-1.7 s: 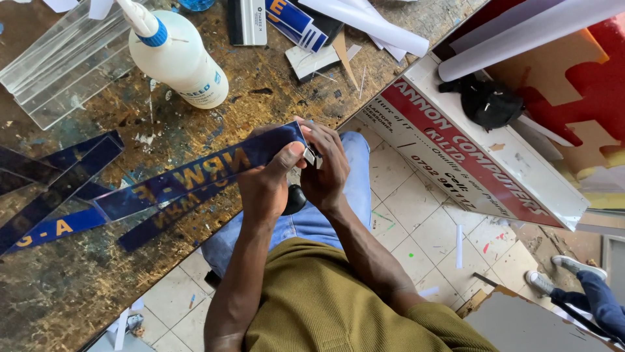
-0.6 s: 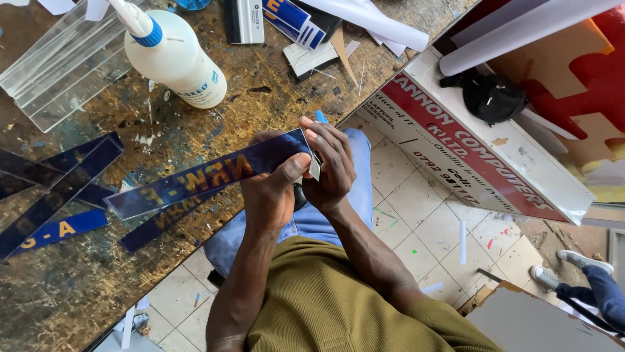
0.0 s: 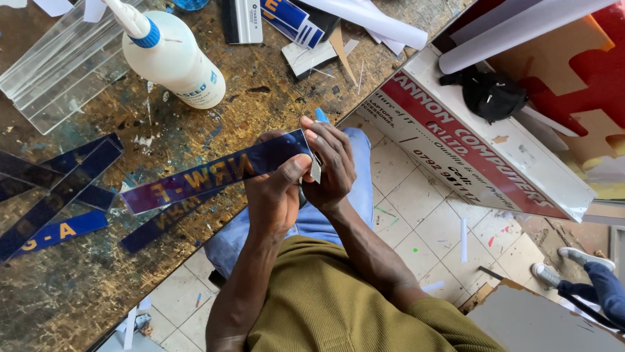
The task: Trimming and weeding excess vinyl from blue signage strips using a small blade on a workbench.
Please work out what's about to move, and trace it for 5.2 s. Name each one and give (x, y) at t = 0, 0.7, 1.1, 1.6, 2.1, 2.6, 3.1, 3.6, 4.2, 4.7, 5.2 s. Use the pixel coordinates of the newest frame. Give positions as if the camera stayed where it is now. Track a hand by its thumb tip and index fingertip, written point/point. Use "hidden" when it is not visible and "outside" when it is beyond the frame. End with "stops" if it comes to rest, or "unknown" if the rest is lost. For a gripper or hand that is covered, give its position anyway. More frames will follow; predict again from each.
blue-handled utility knife: (318, 146) (318, 147) (320, 147) (320, 147) (320, 143) (321, 141) (320, 137) stops
left hand: (305, 159)/(294, 145) (303, 160)/(287, 146) (304, 161)/(287, 149) (306, 159)/(293, 150) (313, 160)/(303, 154) (313, 159)/(304, 150) (315, 157)/(304, 149) (318, 160)/(311, 153) (313, 154)/(299, 132) (303, 145)/(302, 134) (312, 147)/(307, 135)
right hand: (300, 169)/(304, 133) (300, 158)/(304, 135) (300, 177)/(305, 135) (302, 187)/(307, 132) (308, 187)/(310, 124) (309, 185)/(312, 123) (310, 183)/(310, 119) (306, 125)/(312, 108) (315, 182)/(310, 115) (314, 169)/(309, 112) (316, 150)/(310, 108)

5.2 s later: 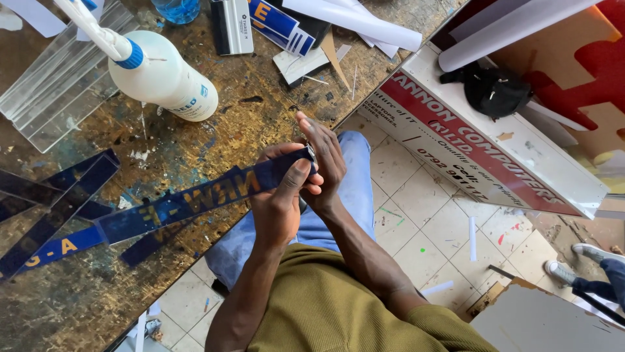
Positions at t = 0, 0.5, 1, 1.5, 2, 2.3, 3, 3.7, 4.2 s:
blue NRW-F sign strip: (205, 195) (201, 193) (187, 194) (175, 192) (185, 151) (186, 142) (196, 127) (196, 139) (191, 149)
blue-handled utility knife: (311, 150) (313, 118) (306, 97) (306, 99) (298, 117) (296, 119) (332, 106) (313, 135) (324, 134)
left hand: (304, 162)/(300, 150) (299, 158)/(296, 146) (276, 153)/(273, 143) (279, 139)/(276, 127) (277, 116)/(278, 111) (278, 113)/(279, 112) (285, 119)/(283, 113) (279, 122)/(285, 127) (280, 123)/(289, 134)
right hand: (306, 167)/(300, 124) (296, 122)/(305, 91) (296, 98)/(314, 55) (300, 107)/(300, 71) (293, 124)/(295, 89) (293, 127)/(293, 95) (322, 117)/(335, 88) (294, 143)/(294, 129) (308, 132)/(305, 122)

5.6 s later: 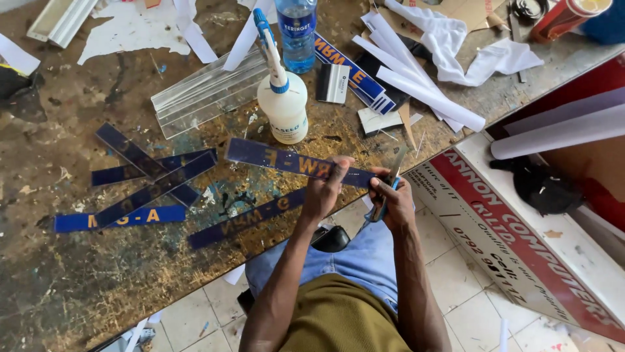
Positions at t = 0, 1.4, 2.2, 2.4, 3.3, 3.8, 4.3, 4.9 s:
blue NRW-F sign strip: (300, 164) (377, 155) (355, 145) (350, 140) (354, 140) (359, 141) stops
blue-handled utility knife: (387, 192) (398, 166) (393, 150) (394, 149) (364, 183) (363, 188) stops
left hand: (345, 162)/(353, 161) (329, 183)/(346, 188) (348, 167)/(344, 190) (342, 166)/(340, 187) (345, 164)/(347, 185) (353, 162)/(356, 185) (358, 154)/(366, 175) (355, 155)/(361, 177)
right hand: (371, 181)/(371, 172) (386, 152)/(390, 145) (386, 141)/(400, 126) (391, 146)/(401, 127) (372, 165)/(358, 179) (371, 162)/(358, 178) (373, 163)/(361, 180) (372, 170)/(359, 186)

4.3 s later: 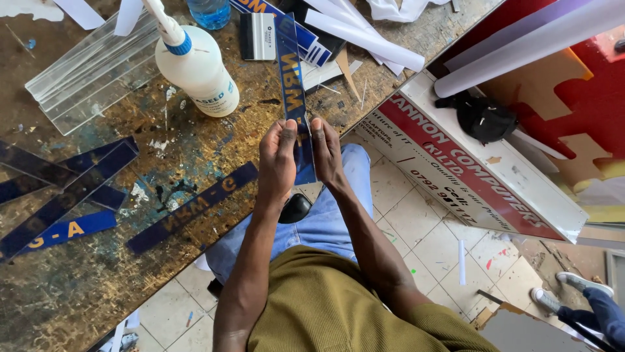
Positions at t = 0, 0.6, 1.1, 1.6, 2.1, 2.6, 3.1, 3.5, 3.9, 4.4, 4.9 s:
blue NRW-F sign strip: (295, 99) (295, 98) (304, 76) (295, 63) (304, 70) (316, 78) (307, 80) (309, 72) (306, 69) (304, 70) (309, 63)
blue-handled utility knife: (311, 147) (312, 152) (321, 154) (319, 158) (327, 152) (327, 130) (321, 136) (321, 128) (320, 144) (320, 157) (323, 121)
left hand: (292, 114)/(306, 137) (291, 117)/(302, 139) (298, 97)/(309, 122) (289, 87)/(301, 110) (297, 90)/(305, 114) (306, 100)/(315, 123) (301, 101)/(316, 116) (298, 100)/(313, 118) (298, 100)/(315, 116) (294, 96)/(309, 116) (301, 96)/(311, 121)
right hand: (316, 121)/(307, 142) (317, 130)/(306, 149) (328, 133)/(313, 156) (329, 146)/(311, 163) (341, 124)/(319, 142) (337, 103)/(317, 119) (328, 119)/(310, 129) (330, 115)/(315, 133) (328, 133)/(315, 152) (334, 150)/(317, 166) (338, 103)/(322, 122)

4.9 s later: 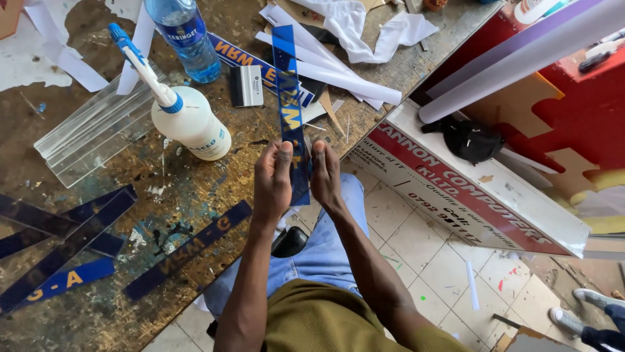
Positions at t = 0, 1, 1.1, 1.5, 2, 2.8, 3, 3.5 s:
blue NRW-F sign strip: (290, 114) (285, 117) (284, 117) (291, 119) (267, 109) (267, 123) (266, 124) (261, 132)
blue-handled utility knife: (310, 161) (305, 175) (305, 178) (311, 189) (305, 204) (315, 166) (316, 167) (307, 165)
left hand: (285, 143)/(296, 164) (279, 143)/(292, 160) (278, 142)/(290, 161) (286, 145)/(297, 162) (262, 138)/(275, 159) (264, 157)/(275, 173) (259, 159)/(272, 175) (256, 163)/(268, 181)
right hand: (321, 144)/(309, 162) (312, 168)/(305, 186) (313, 171)/(301, 190) (321, 179)/(306, 198) (316, 184)/(298, 201) (297, 150)/(295, 148) (301, 150)/(297, 144) (286, 161)/(287, 129)

